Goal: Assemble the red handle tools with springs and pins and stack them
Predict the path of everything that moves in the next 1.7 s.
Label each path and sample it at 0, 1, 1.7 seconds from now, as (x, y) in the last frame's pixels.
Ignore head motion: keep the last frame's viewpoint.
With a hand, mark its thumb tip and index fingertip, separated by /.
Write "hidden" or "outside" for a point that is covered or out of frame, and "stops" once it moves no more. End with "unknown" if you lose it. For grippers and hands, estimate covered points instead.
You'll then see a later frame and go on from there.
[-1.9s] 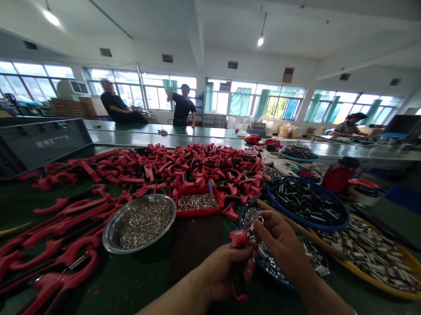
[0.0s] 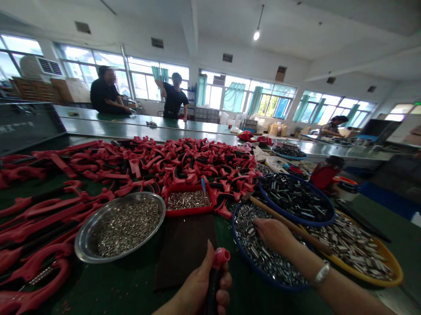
left hand: (208, 239)/(227, 268) (219, 245)/(226, 264) (217, 244)/(224, 257)
right hand: (260, 225)/(254, 226) (236, 262)/(220, 248) (265, 189)/(265, 183)

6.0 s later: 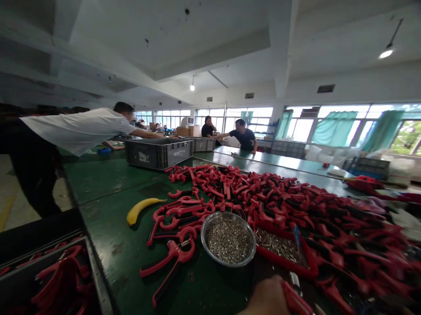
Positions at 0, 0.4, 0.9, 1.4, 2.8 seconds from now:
red and black handle half with barrel: (295, 299) (305, 314) (286, 307) (283, 307) (283, 306)
metal eye pin with spring: (295, 280) (299, 298) outside stops
left hand: outside/(305, 305) outside/(299, 313) outside/(284, 295) (287, 247)/(283, 241) (302, 295)/(295, 294)

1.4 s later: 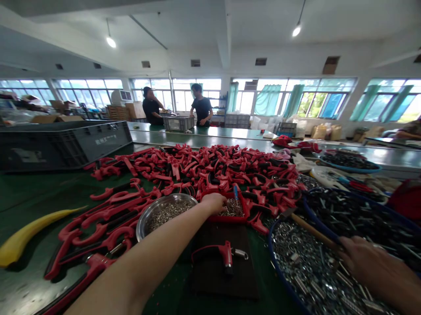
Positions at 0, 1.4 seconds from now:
wooden-handled hammer: (322, 238) (307, 269)
left hand: (228, 206)/(225, 202) (233, 241)/(230, 242)
right hand: (345, 248)/(340, 249) (300, 268)/(300, 248)

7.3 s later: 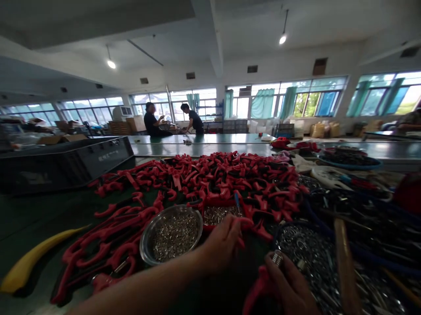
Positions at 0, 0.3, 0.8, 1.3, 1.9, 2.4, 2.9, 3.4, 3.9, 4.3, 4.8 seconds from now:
red and black handle half with barrel: (263, 283) (258, 301) (258, 310) (259, 314) outside outside (237, 306) (241, 312) (235, 283) stops
red and black handle half with hooked jaw: (239, 233) (240, 260) (234, 260) (241, 273) (241, 284) (242, 292) (235, 265) (235, 265) (234, 250) (230, 258) (230, 258)
metal eye pin with spring: (277, 259) (269, 274) (271, 282) (266, 285) (256, 296) (250, 303) (240, 273) (248, 278) (245, 259) (244, 268) (244, 268)
left hand: (234, 214)/(240, 217) (244, 258)/(251, 255) (239, 258)/(247, 254) (244, 275)/(251, 271) (236, 275)/(249, 301) (238, 282)/(241, 313) (226, 254)/(230, 255) outside/(225, 254) outside/(235, 246) (216, 221)/(215, 221) (217, 213)/(215, 209)
right hand: (267, 263)/(261, 262) (259, 279)/(260, 288) (259, 287)/(261, 298) (255, 292)/(255, 300) (244, 302)/(234, 306) outside/(235, 294) (229, 270)/(221, 266) (239, 287)/(233, 263) (237, 259)/(235, 237) (226, 216)/(228, 211) (230, 217)/(232, 214)

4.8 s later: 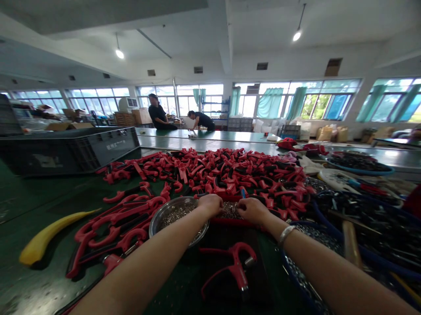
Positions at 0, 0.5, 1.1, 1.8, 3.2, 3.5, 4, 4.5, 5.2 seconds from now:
red and black handle half with barrel: (237, 274) (237, 274) (237, 274) (239, 274) (239, 263) (234, 254) (231, 254) stops
red and black handle half with hooked jaw: (236, 250) (236, 250) (236, 250) (241, 248) (241, 289) (242, 280) stops
metal eye pin with spring: (249, 261) (249, 261) (249, 261) (249, 260) (251, 265) (246, 259) (245, 259) (243, 255) (243, 255)
blue-handled awl: (243, 193) (243, 193) (243, 193) (243, 193) (243, 193) (243, 193) (243, 196) (243, 192) (263, 240)
left hand: (224, 207)/(222, 203) (221, 200)/(219, 199) (233, 227)/(238, 225) (240, 251)/(237, 249) (245, 239)/(231, 271) (238, 261)/(224, 257) (230, 259)/(228, 236) (229, 258)/(224, 235) (229, 257)/(224, 235)
right hand: (237, 211)/(238, 209) (230, 211)/(231, 207) (256, 241)/(252, 242) (262, 262)/(250, 256) (261, 271)/(255, 272) (253, 258)/(251, 260) (245, 199)/(249, 196) (240, 198)/(244, 195) (247, 248)/(252, 241)

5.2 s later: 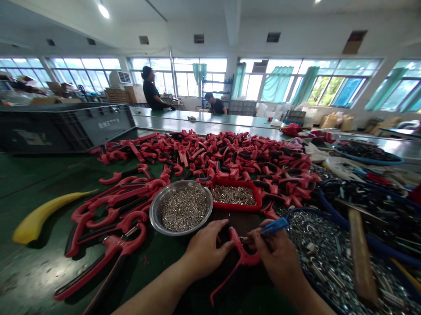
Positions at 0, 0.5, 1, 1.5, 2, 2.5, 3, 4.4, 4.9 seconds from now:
red and black handle half with barrel: (234, 237) (233, 237) (231, 238) (233, 240) (227, 244) (227, 244) (227, 244) (232, 242) hidden
blue-handled awl: (272, 227) (268, 235) (282, 219) (251, 179) (243, 181) stops
left hand: (234, 242)/(228, 220) (230, 236)/(228, 220) (225, 235)/(227, 220) (222, 239)/(219, 244) (184, 215)/(184, 214) (184, 208)/(184, 209) (208, 215)/(210, 216) (230, 244)/(237, 243) (245, 246)/(240, 216)
right hand: (254, 234)/(258, 228) (250, 236)/(256, 231) (262, 224)/(267, 218) (246, 185)/(250, 185) (191, 207)/(193, 202) (204, 204)/(201, 207) (261, 235)/(254, 236) (268, 245)/(255, 240) (244, 242)/(235, 237)

